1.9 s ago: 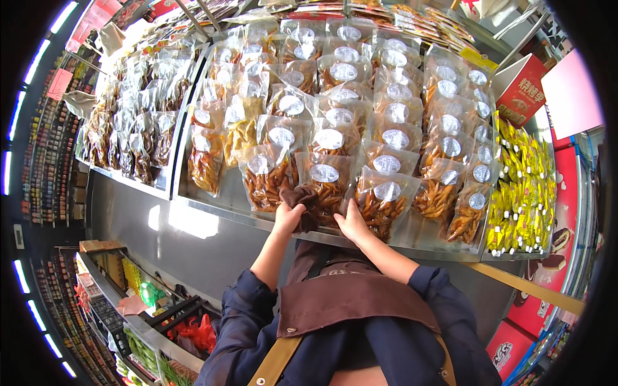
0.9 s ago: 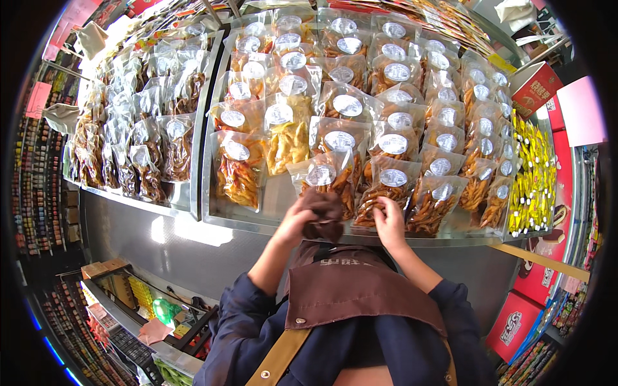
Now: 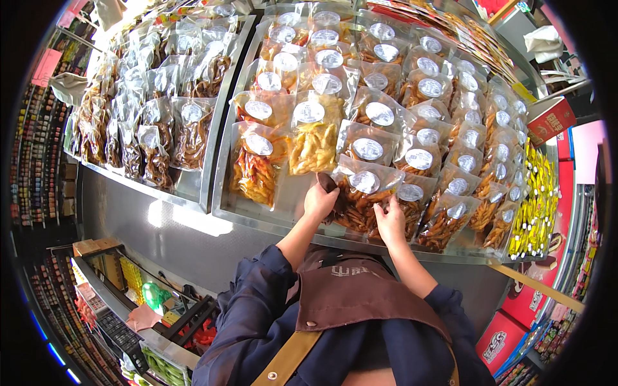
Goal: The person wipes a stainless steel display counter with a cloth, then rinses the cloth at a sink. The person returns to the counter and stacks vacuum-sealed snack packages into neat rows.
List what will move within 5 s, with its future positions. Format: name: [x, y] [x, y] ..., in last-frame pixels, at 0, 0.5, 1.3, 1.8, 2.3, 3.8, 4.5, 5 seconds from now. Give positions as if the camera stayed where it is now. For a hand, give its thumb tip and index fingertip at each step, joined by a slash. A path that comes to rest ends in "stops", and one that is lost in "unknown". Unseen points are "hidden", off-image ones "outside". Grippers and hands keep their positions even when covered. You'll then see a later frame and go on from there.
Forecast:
dark brown cloth: [329, 191] [324, 194] [318, 197] [317, 203] stops
clear pack of brown snacks: [363, 195] [360, 200] [356, 202] stops
clear pack of brown snacks: [378, 114] [377, 114] [372, 113] [373, 113] [373, 113] [373, 113] [373, 113] [374, 97]
clear pack of brown snacks: [377, 81] [377, 81] [377, 81] [377, 81] [377, 81] [380, 84] [380, 71] [382, 62]
clear pack of brown snacks: [384, 54] [384, 54] [384, 54] [384, 51] [382, 53] [387, 33] stops
left hand: [337, 189]/[330, 190] [336, 196]/[327, 194] [329, 196]/[325, 199] [325, 197]/[323, 201] stops
right hand: [377, 205]/[390, 195] [372, 141]/[373, 125] [384, 99]/[384, 98] [377, 69]/[377, 59] [380, 53]/[385, 56] [381, 70]/[386, 70] [383, 58]/[389, 56] [383, 74]/[384, 76]

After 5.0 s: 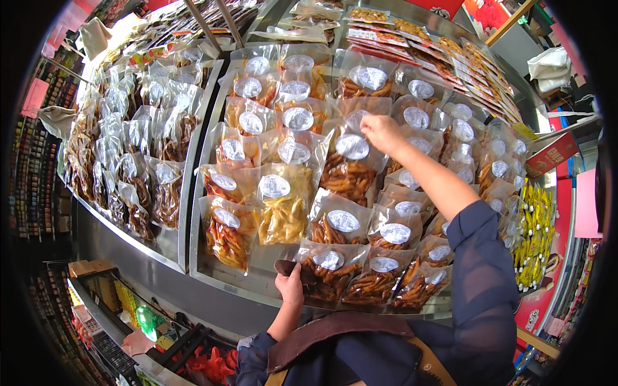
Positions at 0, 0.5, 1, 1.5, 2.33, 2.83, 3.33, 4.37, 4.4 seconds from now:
dark brown cloth: [290, 270] [291, 269] [291, 270] [292, 263] [300, 277] [306, 272] [308, 270] [303, 278] [303, 279]
clear pack of brown snacks: [328, 271] [327, 271] [325, 267] [324, 261] [329, 249] [328, 242] [332, 238] [333, 250] [333, 250]
clear pack of brown snacks: [339, 222] [339, 222] [341, 210] [343, 198] stops
left hand: [298, 264]/[296, 265] [299, 263]/[297, 264] [295, 262]/[293, 263] [295, 256]/[294, 256] [302, 266]/[297, 265] [310, 260]/[293, 254] [311, 258]/[294, 249] [304, 268]/[300, 262] [304, 269]/[300, 263]
right hand: [363, 131]/[364, 132] [365, 134]/[365, 132] [355, 187]/[357, 186] [346, 224]/[354, 225] [361, 220]/[364, 218] [406, 231]/[408, 234] [405, 241]/[404, 243] [420, 243]/[436, 232] [419, 232]/[431, 221]

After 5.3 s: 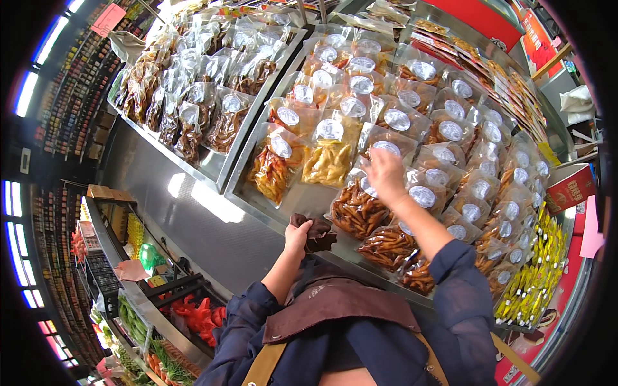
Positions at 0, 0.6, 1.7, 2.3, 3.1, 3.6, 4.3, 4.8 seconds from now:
dark brown cloth: [315, 233] [315, 201] [273, 206] [263, 197] [293, 212] [264, 75] [246, 141] [253, 216]
left hand: [310, 221]/[309, 219] [313, 184]/[319, 183] [272, 195]/[278, 189] [271, 190]/[281, 192] [282, 148]/[275, 136] [197, 201]/[196, 198] [211, 177]/[210, 172] [227, 183]/[227, 178]
right hand: [370, 167]/[372, 150] [335, 198]/[340, 176] [302, 137]/[302, 138] [262, 203]/[273, 185] [297, 212]/[302, 207] [264, 78]/[271, 76] [249, 152]/[248, 145] [261, 214]/[255, 215]

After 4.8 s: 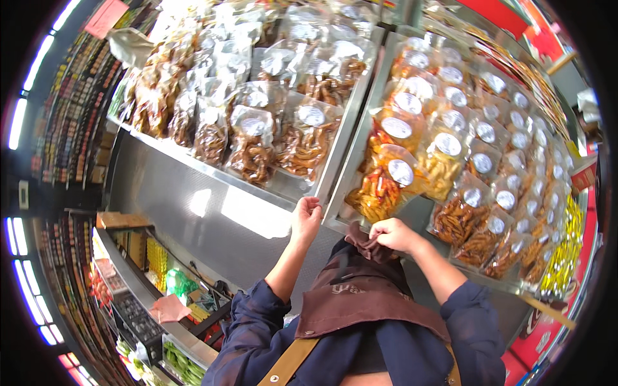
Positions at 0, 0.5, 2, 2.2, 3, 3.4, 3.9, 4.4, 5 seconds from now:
dark brown cloth: [370, 242] [421, 213] [371, 229] [358, 214] [411, 225] [409, 234] [455, 292] [435, 263] [415, 228]
left hand: [319, 206]/[317, 201] [359, 219]/[374, 198] [356, 195]/[384, 185] stops
right hand: [381, 240]/[371, 241] [394, 227]/[411, 202] [369, 235]/[370, 221] [340, 215]/[346, 203] [408, 226]/[409, 219] [415, 234]/[410, 226] [449, 286]/[443, 288] [432, 252]/[425, 255] [379, 254]/[387, 244]

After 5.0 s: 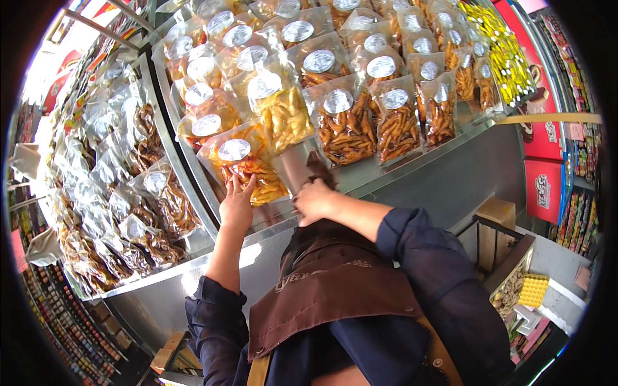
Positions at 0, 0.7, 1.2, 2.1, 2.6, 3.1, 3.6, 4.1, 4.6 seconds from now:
dark brown cloth: [319, 174] [371, 181] [456, 147] [466, 124] [508, 161] [476, 128] [460, 120] [498, 124] [448, 116]
left hand: [242, 204]/[254, 174] [242, 205]/[248, 176] [244, 213]/[240, 180] [328, 188]/[327, 165] [350, 196]/[347, 182] [479, 138]/[467, 129] [462, 126]/[461, 120] [499, 139]/[501, 134] [450, 121]/[445, 117]
right hand: [306, 225]/[308, 208] [354, 195]/[347, 185] [440, 154]/[438, 141] [455, 121]/[452, 122] [508, 160]/[505, 162] [489, 139]/[479, 127] [497, 167]/[493, 164] [493, 171]/[490, 169] [489, 178]/[486, 178]

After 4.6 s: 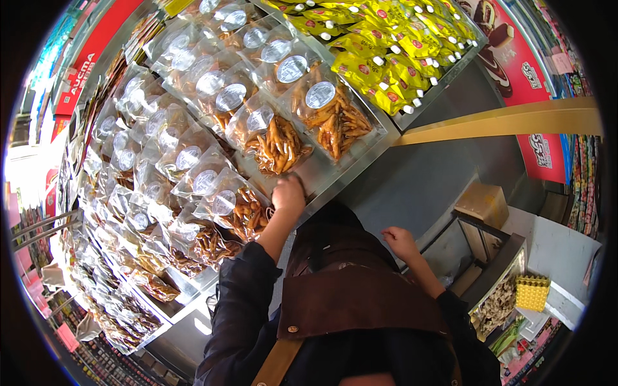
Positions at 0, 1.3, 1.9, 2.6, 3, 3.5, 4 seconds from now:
dark brown cloth: [293, 183] [354, 168] [392, 213] [340, 167] [330, 206] [318, 201] [294, 205]
left hand: [295, 190]/[290, 185] [364, 155]/[366, 141] [385, 213]/[398, 205] [323, 183]/[319, 167] [328, 220]/[317, 206] [308, 232]/[299, 214] [297, 213]/[295, 207]
right hand: [386, 234]/[384, 232] [387, 238]/[386, 236] [404, 224]/[396, 216] [326, 182]/[338, 176] [339, 202]/[331, 198] [324, 214]/[310, 198] [274, 195]/[269, 188]

